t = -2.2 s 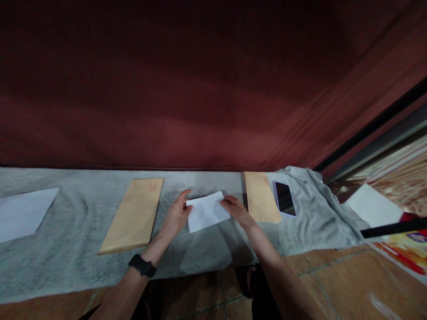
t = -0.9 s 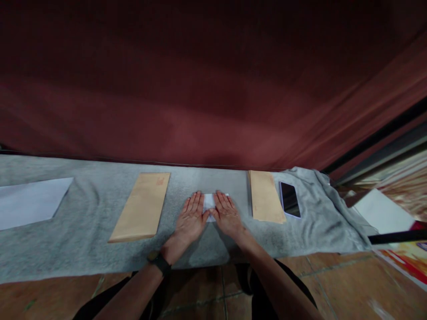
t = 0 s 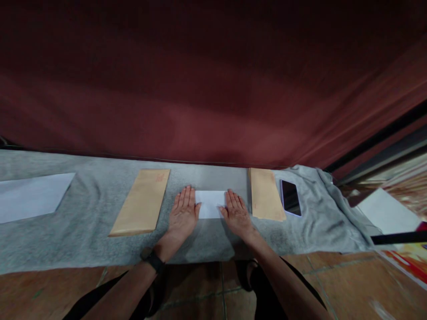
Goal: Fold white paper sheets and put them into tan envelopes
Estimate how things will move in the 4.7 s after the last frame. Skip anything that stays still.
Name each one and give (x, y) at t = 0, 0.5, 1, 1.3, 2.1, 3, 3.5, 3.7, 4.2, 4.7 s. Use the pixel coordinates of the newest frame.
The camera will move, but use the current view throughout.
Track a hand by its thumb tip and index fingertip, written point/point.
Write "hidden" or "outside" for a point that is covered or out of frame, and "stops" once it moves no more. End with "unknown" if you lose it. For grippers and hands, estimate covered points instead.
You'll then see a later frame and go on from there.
folded white paper sheet: (210, 204) (210, 203) (210, 204) (211, 204) (212, 204) (208, 203) (209, 204) (208, 204) (208, 193) (211, 205)
left hand: (199, 205)/(194, 191) (211, 218)/(211, 201) (206, 214)/(205, 198) (207, 211)/(200, 195) (204, 208)/(195, 192) (198, 205)/(193, 192) (196, 201)/(199, 189) (197, 201)/(200, 188) (197, 201)/(202, 202) (194, 218)/(206, 211)
right hand: (222, 208)/(226, 194) (219, 209)/(221, 195) (212, 214)/(214, 197) (216, 209)/(220, 194) (226, 205)/(228, 193) (213, 208)/(213, 195) (218, 200)/(218, 191) (219, 198)/(220, 194) (224, 199)/(218, 199) (220, 213)/(214, 208)

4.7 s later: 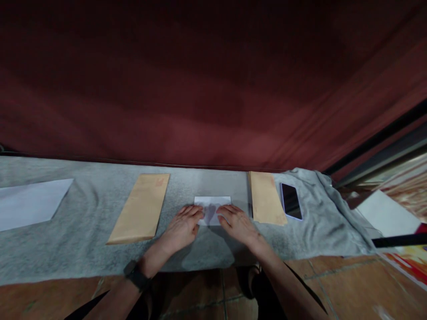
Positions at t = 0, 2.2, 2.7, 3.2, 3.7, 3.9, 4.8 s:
folded white paper sheet: (213, 211) (204, 213) (205, 218) stops
tan envelope: (141, 208) (159, 203) (179, 187) (192, 187) (205, 182) (195, 196) (194, 201)
left hand: (194, 223)/(207, 215) (150, 195)/(143, 193) (171, 196)/(169, 190) (183, 197)/(181, 192) (201, 211)/(195, 215) (203, 219)/(207, 197) (195, 215)/(199, 188)
right hand: (221, 217)/(214, 213) (203, 220)/(202, 207) (204, 204)/(200, 201) (207, 205)/(206, 201) (220, 196)/(219, 194) (215, 202)/(213, 201) (233, 193)/(229, 193)

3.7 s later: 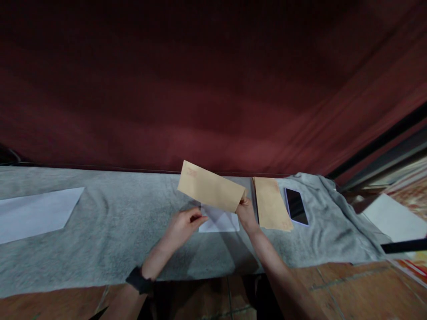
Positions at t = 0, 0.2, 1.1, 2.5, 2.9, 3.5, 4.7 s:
folded white paper sheet: (219, 220) (219, 220) (219, 220) (219, 220) (219, 220) (223, 220) (239, 211)
tan envelope: (211, 188) (202, 202) (201, 207) (200, 225) (175, 211) (174, 213) (179, 210)
left hand: (208, 217)/(203, 221) (210, 225)/(214, 203) (201, 221)/(205, 194) (194, 234)/(207, 210) (175, 224)/(178, 195) (173, 229)/(176, 196) (183, 225)/(184, 193)
right hand: (226, 202)/(225, 200) (221, 208)/(219, 207) (239, 198)/(235, 198) unknown

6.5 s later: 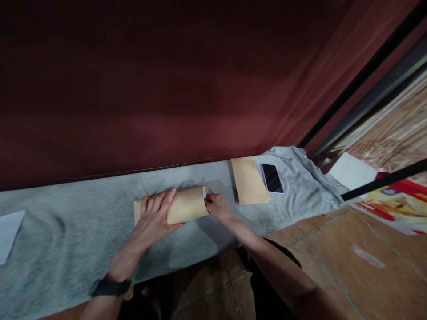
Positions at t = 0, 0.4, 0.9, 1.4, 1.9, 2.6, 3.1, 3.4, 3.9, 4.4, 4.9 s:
tan envelope: (171, 207) (170, 207) (176, 202) (180, 186) (178, 189) (183, 198) (183, 197) (185, 197) stops
left hand: (180, 219)/(174, 189) (180, 220)/(174, 190) (182, 218)/(175, 189) (181, 206)/(180, 201) (184, 209)/(182, 206) (175, 216)/(172, 215) (194, 208)/(195, 196) (191, 197)/(194, 186) (193, 190)/(194, 179) (199, 209)/(200, 195) (200, 229)/(202, 209)
right hand: (202, 203)/(200, 207) (202, 202)/(201, 206) (204, 199)/(204, 200) (203, 197)/(203, 196) (201, 201)/(201, 200) (200, 217)/(193, 206) (199, 216)/(191, 209) (201, 211)/(192, 210) (198, 205)/(193, 208) (189, 187)/(185, 181) (191, 192)/(192, 180)

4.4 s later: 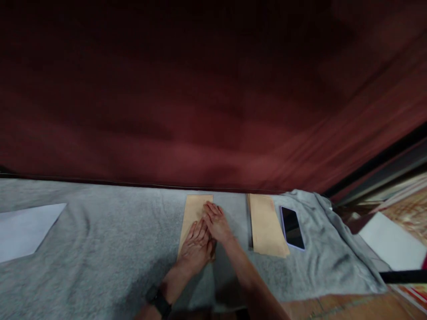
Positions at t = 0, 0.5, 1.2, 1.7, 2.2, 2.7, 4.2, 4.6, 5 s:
left hand: (210, 242)/(213, 225) (208, 268)/(213, 243) (198, 256)/(205, 243) (199, 237)/(206, 227) (208, 224)/(213, 212) (212, 216)/(213, 204) (192, 255)/(194, 258) (190, 257)/(191, 262) (189, 254)/(190, 259)
right hand: (206, 215)/(203, 206) (206, 220)/(209, 207) (212, 250)/(209, 239) (204, 252)/(197, 252) (205, 263)/(198, 255) (204, 256)/(201, 257) (206, 253)/(202, 255) (211, 254)/(207, 257) (212, 253)/(207, 249)

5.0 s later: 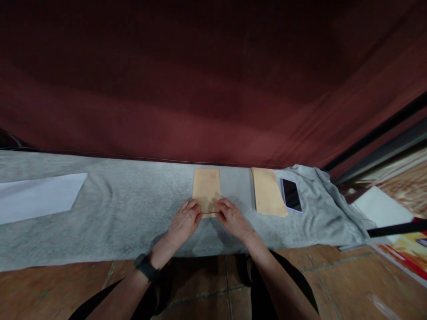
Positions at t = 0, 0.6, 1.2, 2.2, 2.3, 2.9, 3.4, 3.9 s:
left hand: (199, 213)/(200, 218) (199, 214)/(200, 216) (205, 227)/(216, 213) (220, 232)/(222, 218) (220, 232)/(223, 216) (223, 236)/(223, 215) (222, 237)/(224, 216) (217, 234)/(215, 213)
right hand: (219, 213)/(214, 211) (205, 234)/(206, 212) (216, 229)/(215, 211) (209, 192)/(212, 183) (209, 188)/(213, 179) (199, 195)/(196, 185) (200, 183)/(202, 173) (208, 201)/(210, 189)

